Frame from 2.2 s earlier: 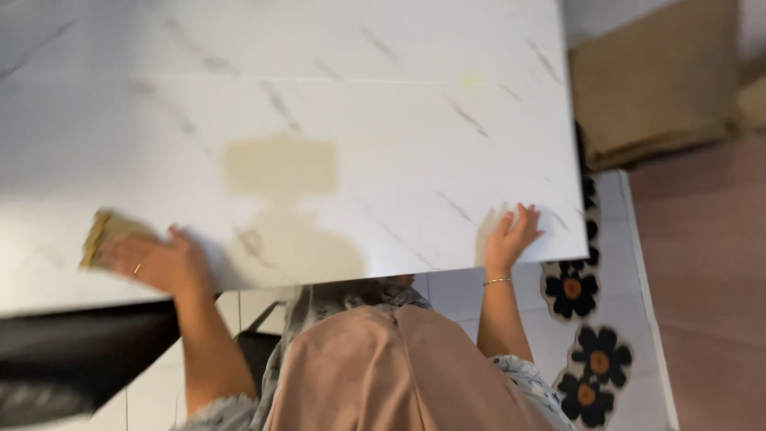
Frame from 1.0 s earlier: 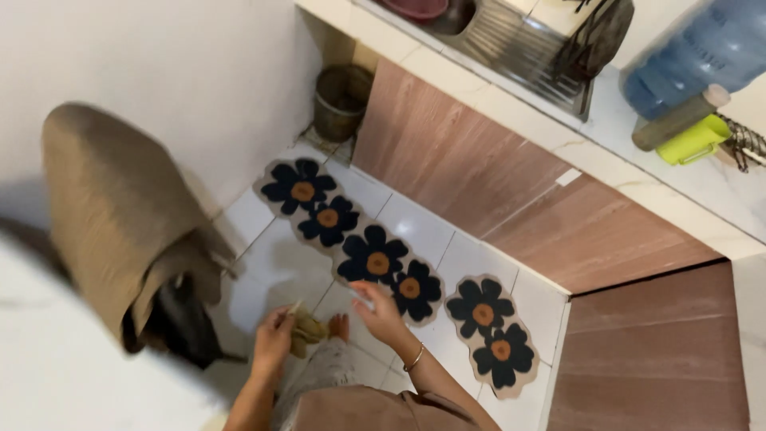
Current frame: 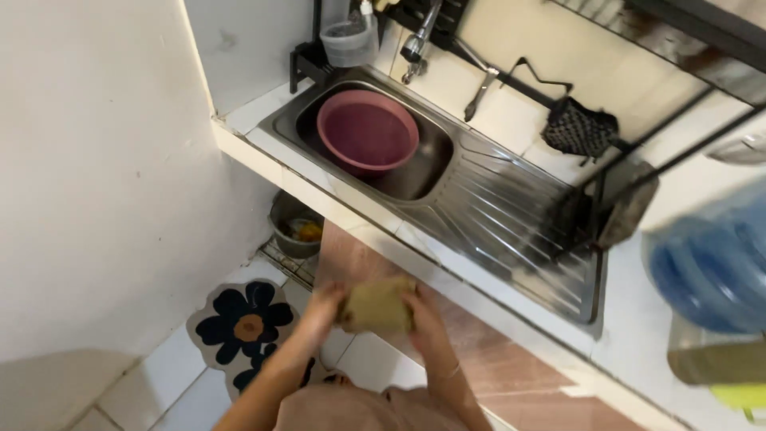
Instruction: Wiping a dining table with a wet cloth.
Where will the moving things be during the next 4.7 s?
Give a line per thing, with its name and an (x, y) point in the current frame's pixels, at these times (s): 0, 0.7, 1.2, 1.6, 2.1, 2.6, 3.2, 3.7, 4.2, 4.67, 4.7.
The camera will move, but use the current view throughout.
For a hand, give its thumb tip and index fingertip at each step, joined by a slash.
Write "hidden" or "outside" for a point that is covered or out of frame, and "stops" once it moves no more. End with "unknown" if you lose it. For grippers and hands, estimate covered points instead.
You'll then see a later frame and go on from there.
yellow-green wiping cloth: (377, 306) (352, 135) (341, 155) (352, 151) (379, 124) (369, 130) (354, 162) (353, 147) (354, 148) (354, 160) (356, 155)
left hand: (343, 289)/(349, 289) (339, 130)/(325, 113) (336, 170)/(339, 159) (347, 138)/(350, 139) (342, 133)/(342, 125) (345, 157)/(338, 151) (344, 151)/(341, 156) (343, 141)/(350, 138) (334, 144)/(328, 137) (352, 152)/(351, 144) (354, 150)/(353, 140)
right hand: (403, 289)/(399, 280) (371, 134)/(375, 126) (351, 171)/(345, 161) (358, 139)/(351, 144) (371, 112)/(371, 107) (360, 111)/(362, 119) (354, 144)/(351, 145) (362, 141)/(364, 133) (366, 142)/(366, 141) (354, 153)/(349, 149) (356, 147)/(351, 143)

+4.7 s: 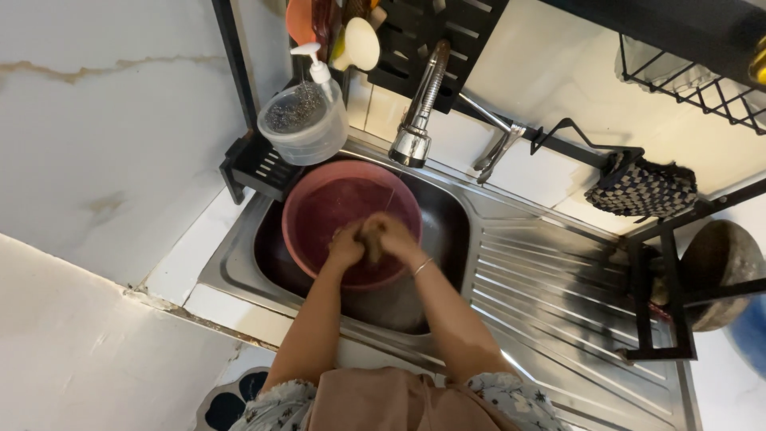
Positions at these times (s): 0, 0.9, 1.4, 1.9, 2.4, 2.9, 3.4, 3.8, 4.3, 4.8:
yellow-green wiping cloth: (372, 243) (376, 220) (411, 248) (279, 412) outside hidden hidden hidden hidden hidden
left hand: (369, 236)/(365, 220) (355, 266)/(345, 247) (321, 375)/(312, 361) outside outside unknown
right hand: (371, 235)/(363, 229) (374, 194)/(366, 205) (398, 247)/(408, 248) (283, 411)/(277, 397) outside unknown

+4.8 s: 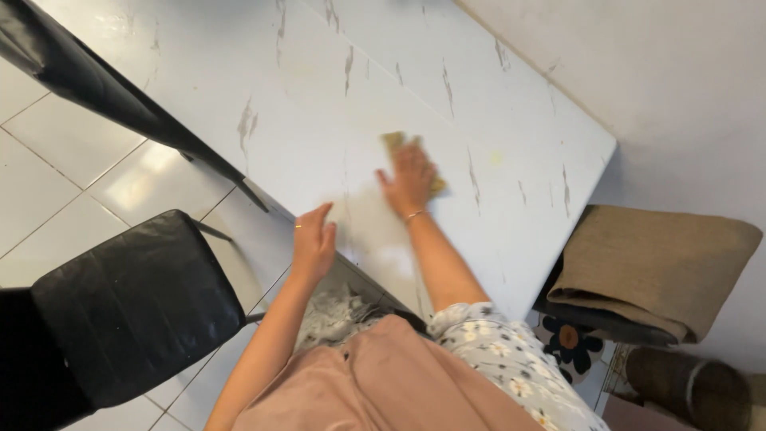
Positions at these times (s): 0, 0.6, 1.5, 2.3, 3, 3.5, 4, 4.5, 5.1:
yellow-green wiping cloth: (412, 163) (462, 234) (401, 203) (412, 207) (510, 217) (456, 258) (427, 180) (293, 205) (229, 190)
left hand: (331, 225)/(329, 204) (314, 172)/(296, 151) (319, 167)/(301, 143) (342, 168)/(319, 138) (340, 169)/(325, 135) (329, 170)/(314, 139) (287, 191)/(283, 174) (274, 214)/(281, 208) (224, 187)/(222, 187)
right hand: (377, 173)/(402, 145) (436, 246)/(449, 217) (378, 220)/(389, 191) (383, 222)/(397, 193) (478, 206)/(503, 197) (427, 266)/(443, 241) (395, 182)/(412, 161) (281, 217)/(272, 199) (444, 291)/(449, 281)

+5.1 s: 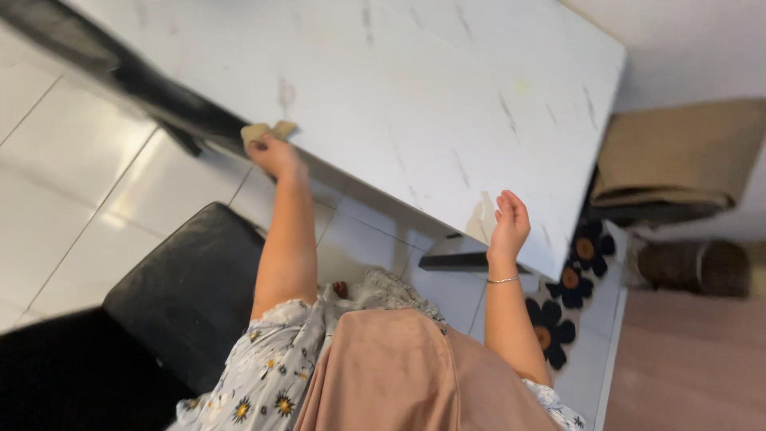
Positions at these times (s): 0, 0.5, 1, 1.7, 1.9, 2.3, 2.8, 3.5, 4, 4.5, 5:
yellow-green wiping cloth: (266, 135) (378, 176) (526, 253) (526, 164) (477, 177) (360, 117) (320, 98) (282, 111) (149, 56) (147, 56) (58, 53)
left hand: (261, 132)/(257, 133) (388, 170)/(394, 173) (534, 232)/(527, 231) (530, 173)/(533, 171) (492, 194)/(494, 184) (397, 140)/(377, 114) (364, 108)/(335, 88) (300, 123)/(274, 116) (185, 65)/(147, 70) (183, 35)/(141, 55) (88, 1)/(82, 18)
right hand: (505, 198)/(506, 190) (581, 282)/(578, 272) (631, 360)/(631, 350) (606, 262)/(603, 253) (559, 212)/(558, 205) (511, 195)/(529, 191) (506, 193)/(522, 186) (515, 194)/(522, 180) unknown

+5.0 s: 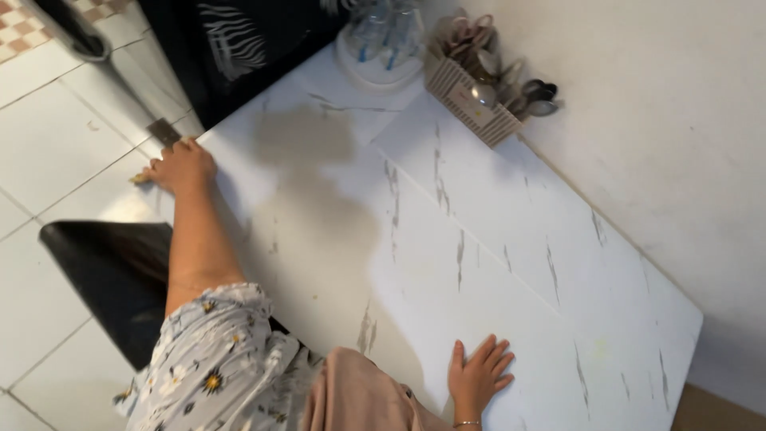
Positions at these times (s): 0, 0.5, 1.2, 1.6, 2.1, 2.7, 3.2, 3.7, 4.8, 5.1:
yellow-green wiping cloth: (146, 175) (430, 200) (401, 258) (627, 427) outside outside outside hidden (728, 352) (727, 366)
black chair draped with brown fabric: (724, 412) (724, 412) (724, 412) (724, 412) (724, 412) (724, 412) outside outside stops
left hand: (191, 140)/(181, 145) (452, 239)/(443, 205) (398, 269)/(383, 224) outside/(608, 371) outside/(558, 422) (556, 411)/(565, 410) outside outside (599, 366)/(592, 330) (601, 362)/(594, 327)
right hand: (457, 345)/(495, 338) (481, 337)/(502, 330) outside outside outside outside outside outside (672, 343)/(699, 336) (676, 353)/(704, 354)

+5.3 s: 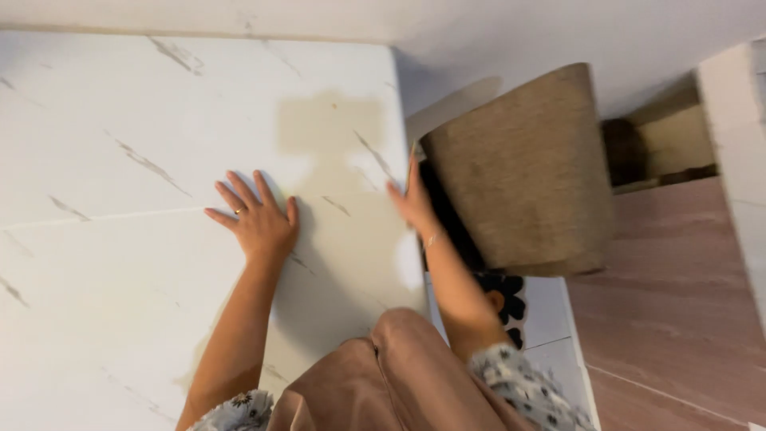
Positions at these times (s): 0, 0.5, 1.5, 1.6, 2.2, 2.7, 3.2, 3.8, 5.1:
yellow-green wiping cloth: (418, 153) (428, 357) (286, 414) (286, 414) (286, 414) outside (347, 397) outside (234, 259)
left hand: (292, 200)/(253, 172) (252, 291)/(242, 278) outside outside outside outside outside outside (15, 362)/outside
right hand: (387, 184)/(412, 153) (400, 367)/(433, 335) outside outside (320, 393)/(324, 349) outside (340, 384)/(363, 350) outside (226, 266)/(235, 227)

